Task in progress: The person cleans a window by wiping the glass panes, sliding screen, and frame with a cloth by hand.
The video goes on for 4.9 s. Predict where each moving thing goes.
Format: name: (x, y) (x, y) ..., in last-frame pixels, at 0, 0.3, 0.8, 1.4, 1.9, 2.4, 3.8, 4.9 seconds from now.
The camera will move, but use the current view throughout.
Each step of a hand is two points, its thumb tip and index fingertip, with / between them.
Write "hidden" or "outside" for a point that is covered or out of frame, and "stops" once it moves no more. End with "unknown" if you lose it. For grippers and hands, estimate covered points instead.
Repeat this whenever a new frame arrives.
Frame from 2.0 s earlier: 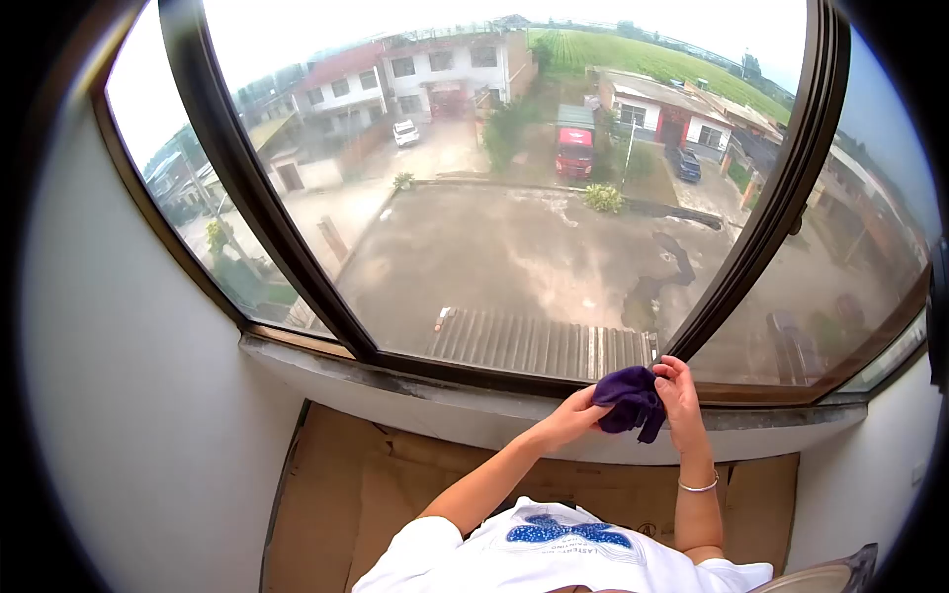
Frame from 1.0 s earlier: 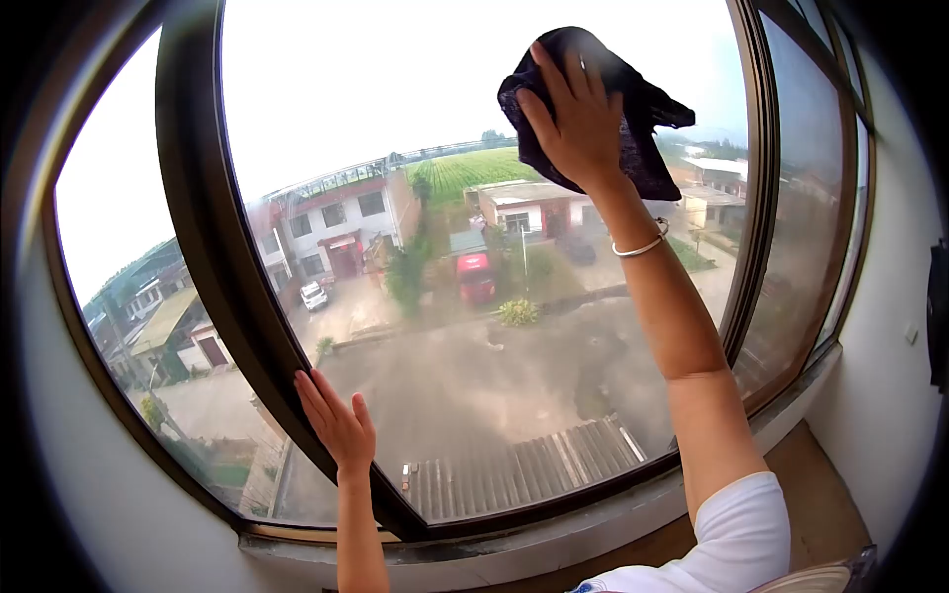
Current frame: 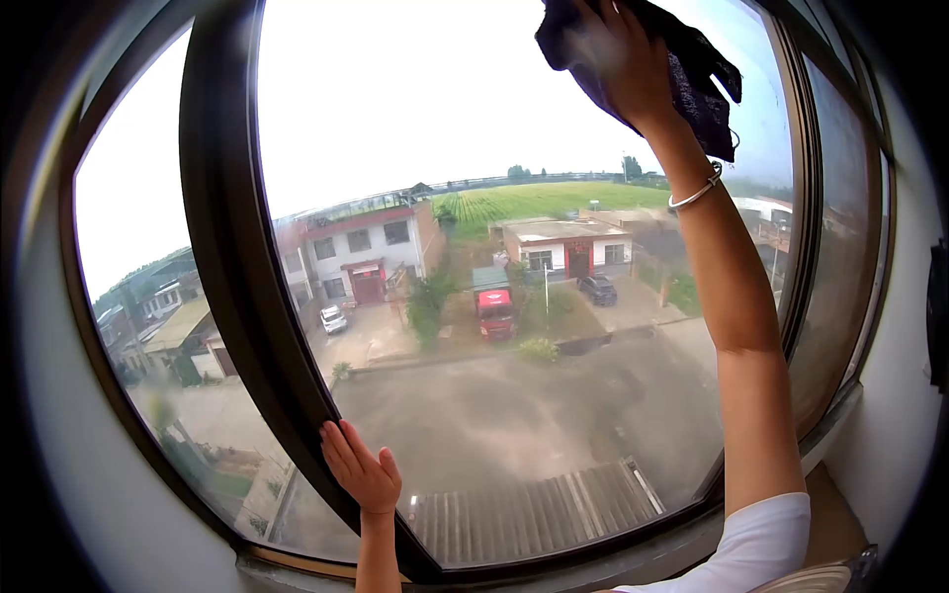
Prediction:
purple cleaning cloth: (645, 67) (336, 94) (392, 34) (767, 90) (801, 179) (802, 201) (708, 363) (709, 172)
left hand: (381, 448)/(340, 421) (382, 449)/(341, 423) (377, 457)/(342, 432) (382, 456)/(340, 433) (380, 453)/(338, 430) (375, 456)/(334, 431) (362, 459)/(325, 428) (362, 446)/(331, 417)
right hand: (586, 45)/(583, 4) (281, 117)/(269, 69) (356, 4)/outside (753, 47)/(741, 30) (790, 166)/(795, 139) (789, 185)/(797, 155) (701, 367)/(679, 358) (625, 142)/(622, 92)

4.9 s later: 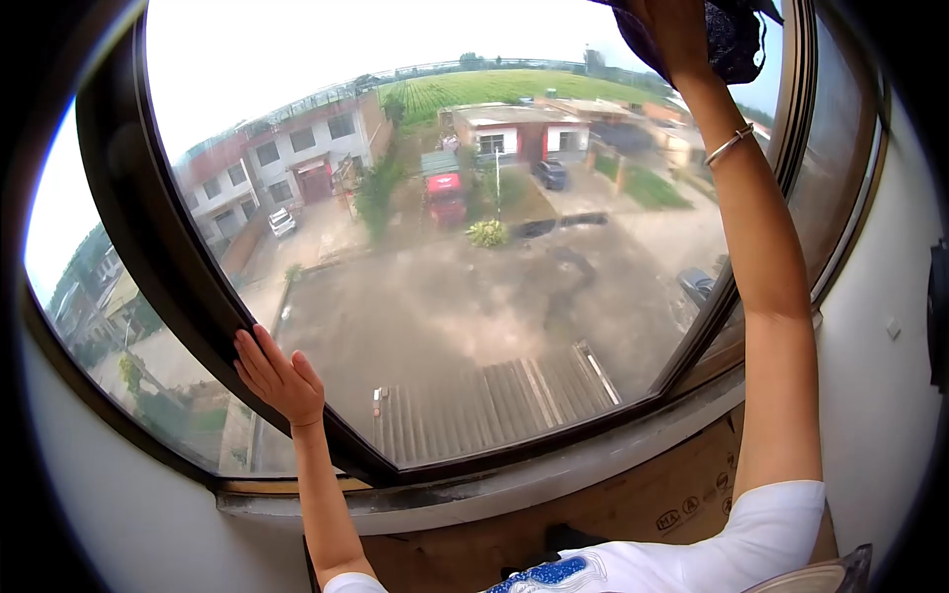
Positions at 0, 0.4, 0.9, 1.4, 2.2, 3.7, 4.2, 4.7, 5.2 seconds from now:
purple cleaning cloth: (697, 36) (489, 318) (639, 186) (279, 134) outside (295, 382) (388, 492) (293, 333) (299, 348)
left hand: (292, 351)/(255, 325) (306, 368)/(269, 338) (294, 409)/(260, 373) (267, 359)/(220, 340) (272, 381)/(238, 357) (289, 474)/(251, 450) (377, 492)/(366, 471) (305, 356)/(246, 314) (309, 359)/(250, 316)
right hand: outside (481, 342)/(453, 323) (668, 147)/(670, 132) (310, 179)/(311, 141) unknown

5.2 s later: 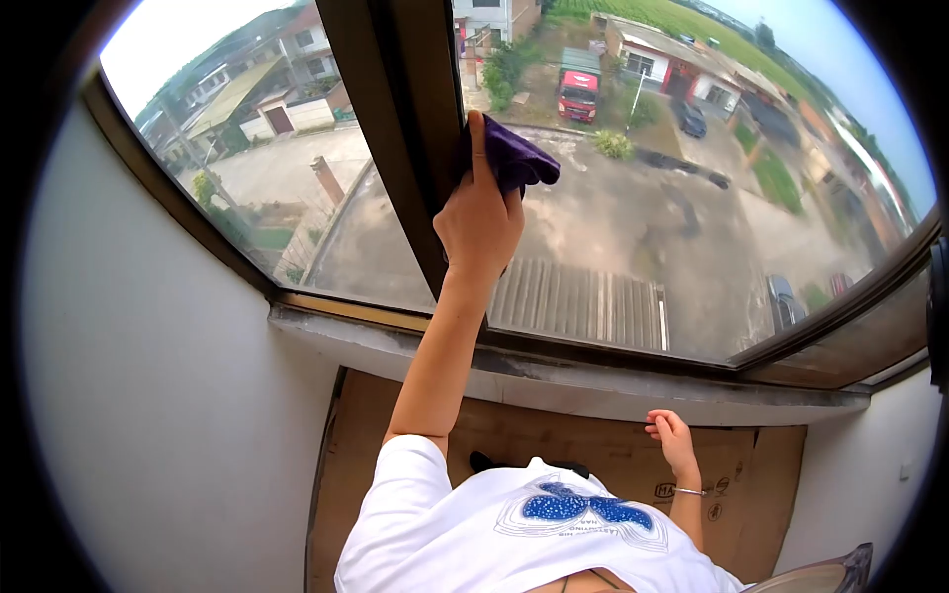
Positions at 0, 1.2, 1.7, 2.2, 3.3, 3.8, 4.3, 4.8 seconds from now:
purple cleaning cloth: (504, 160) (546, 52) (610, 277) (726, 129) (695, 331) (741, 375) (739, 230) (875, 217)
left hand: (505, 176)/(463, 108) (556, 83)/(558, 8) (600, 283)/(613, 284) (715, 166)/(753, 142) (688, 343)/(701, 337) (695, 352)/(709, 322) (668, 292)/(669, 260) (700, 257)/(694, 221)
right hand: (659, 418)/(650, 417) (671, 458)/(664, 455) (683, 456)/(676, 453) (698, 450)/(691, 448) (711, 463)/(705, 458) (745, 368)/(745, 351) (714, 227)/(739, 189) (867, 209)/(893, 197)

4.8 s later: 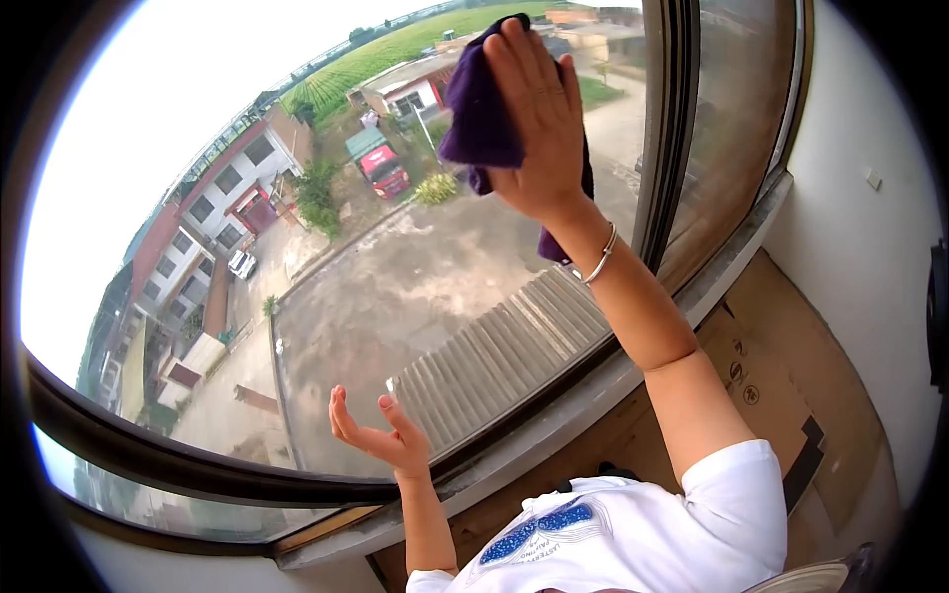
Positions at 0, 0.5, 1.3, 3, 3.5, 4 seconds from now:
purple cleaning cloth: (501, 119) (399, 259) outside (672, 23) (628, 274) hidden
left hand: (382, 401)/(337, 393) (385, 386)/(336, 379) (391, 363)/(354, 356) (391, 353)/(354, 342) (450, 380)/(414, 367) unknown
right hand: (481, 126)/(492, 50) (386, 265)/(326, 240) (262, 67)/outside outside (620, 267)/(640, 232) unknown

